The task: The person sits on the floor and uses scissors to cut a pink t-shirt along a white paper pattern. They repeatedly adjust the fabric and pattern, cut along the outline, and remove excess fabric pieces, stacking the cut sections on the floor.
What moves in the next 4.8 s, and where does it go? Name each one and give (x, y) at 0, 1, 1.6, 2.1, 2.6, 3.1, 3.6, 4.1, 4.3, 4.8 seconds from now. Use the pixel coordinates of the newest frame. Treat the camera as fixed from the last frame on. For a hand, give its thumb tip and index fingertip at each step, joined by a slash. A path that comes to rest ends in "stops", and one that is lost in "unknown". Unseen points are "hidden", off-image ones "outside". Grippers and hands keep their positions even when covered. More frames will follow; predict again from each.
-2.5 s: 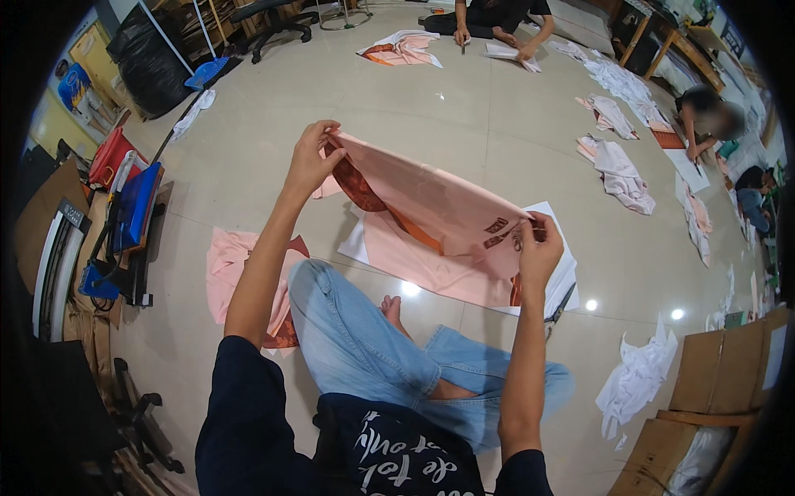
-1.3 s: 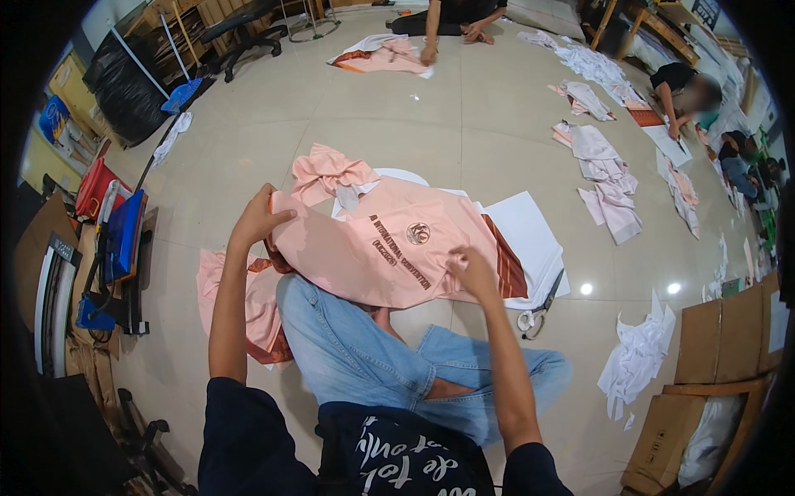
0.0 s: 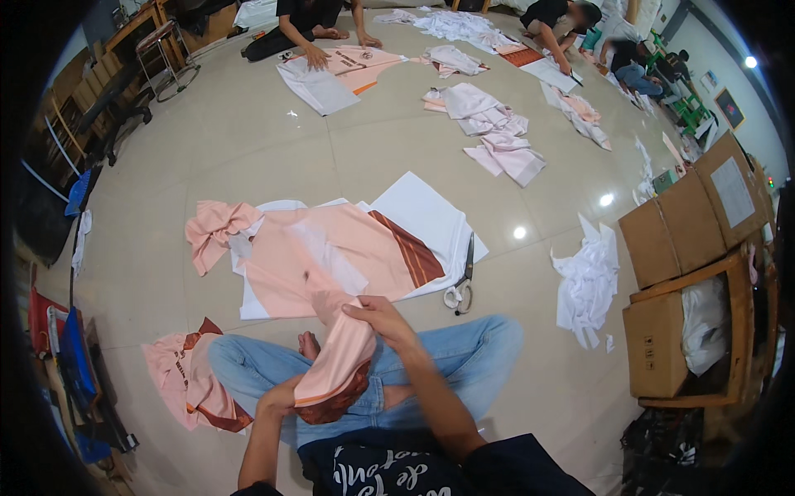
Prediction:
pink printed shirt panel: (335, 347) (353, 294) (344, 338) (293, 301) (161, 240) (169, 269) (169, 269) (167, 273) (199, 284) (334, 341)
left hand: (315, 380)/(322, 372) (279, 371)/(268, 370) (323, 385)/(321, 333) (245, 316)/(239, 295) (141, 274)/(128, 265) (190, 311)/(171, 302) (198, 269)/(181, 264) (180, 295)/(167, 292) (190, 301)/(187, 291) (330, 359)/(310, 324)
right hand: (345, 308)/(339, 305) (436, 318)/(446, 303) (344, 387)/(342, 372) (404, 315)/(406, 300) (408, 337)/(411, 324) (402, 350)/(409, 335) (418, 358)/(420, 346) (390, 349)/(394, 330) (359, 340)/(363, 315) (344, 317)/(343, 303)

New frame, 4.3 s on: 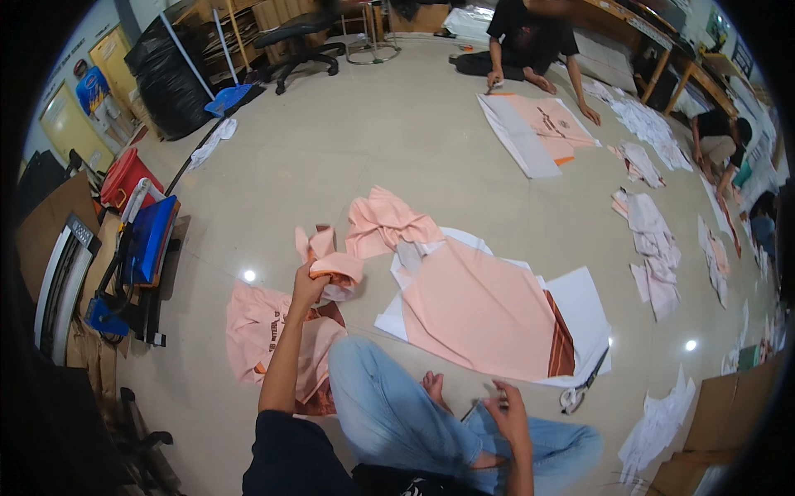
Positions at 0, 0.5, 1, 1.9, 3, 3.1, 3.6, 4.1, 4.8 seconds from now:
pink printed shirt panel: (330, 264) (442, 385) (473, 394) (638, 165) stops
pink printed shirt panel with patterned hem: (267, 337) (267, 337) (267, 337) (267, 337) (292, 326) (332, 303) (536, 294) (517, 342) (520, 353)
left hand: (321, 280)/(321, 269) (442, 405)/(440, 366) (467, 411)/(466, 400) (365, 373)/(362, 363) (164, 256)/(178, 288) (251, 217)/(229, 229) (385, 341)/(408, 322) (465, 411)/(470, 404) (479, 433)/(479, 426)
right hand: (482, 402)/(495, 381) (481, 378)/(481, 362) (462, 420)/(481, 388) (619, 279)/(629, 265) (424, 365)/(427, 350) (495, 318)/(489, 303) (665, 344)/(677, 321) (619, 405)/(622, 397) (611, 412)/(612, 405)

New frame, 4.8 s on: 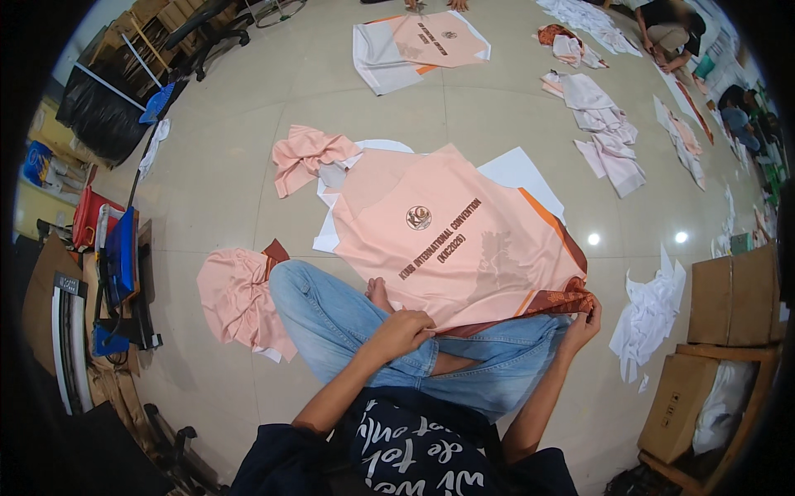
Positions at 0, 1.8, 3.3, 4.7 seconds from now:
pink printed shirt panel with patterned hem: (453, 242) (459, 255) (574, 78) (577, 83)
pile of pale pink fabric pieces: (604, 131) (604, 131) (610, 132) (619, 171)
left hand: (433, 335)/(432, 328) (389, 301)/(376, 275) (473, 289)/(470, 265) (472, 294)/(470, 270)
right hand: (584, 300)/(584, 292) (485, 223)/(482, 221) (577, 157)/(593, 138) (558, 107)/(562, 104)

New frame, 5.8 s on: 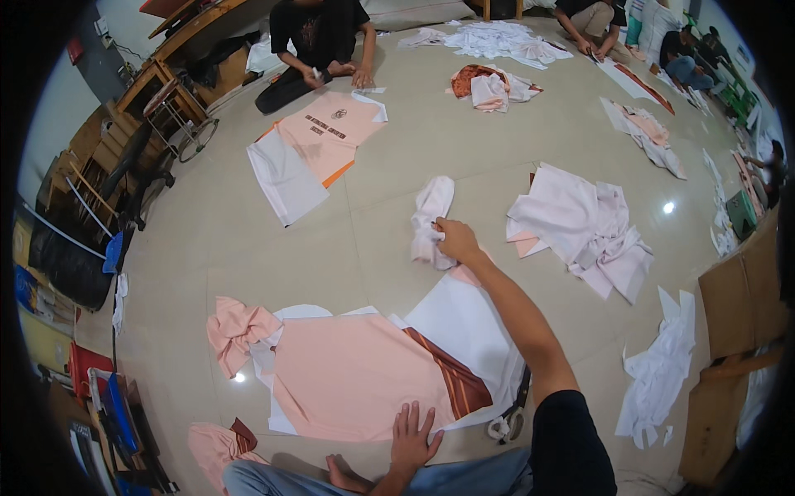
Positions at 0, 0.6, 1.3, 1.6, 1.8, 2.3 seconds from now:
pink printed shirt panel with patterned hem: (432, 221) (450, 73) (425, 117) stops
pink shirt panel with pale underside: (214, 449) (214, 449) (214, 449) (214, 449) (232, 461) (138, 442)
right hand: (438, 247)/(437, 230) (446, 151)/(468, 117) (461, 458)/(463, 449) (460, 449)/(462, 441) (457, 453)/(458, 444) (351, 484)/(345, 470)

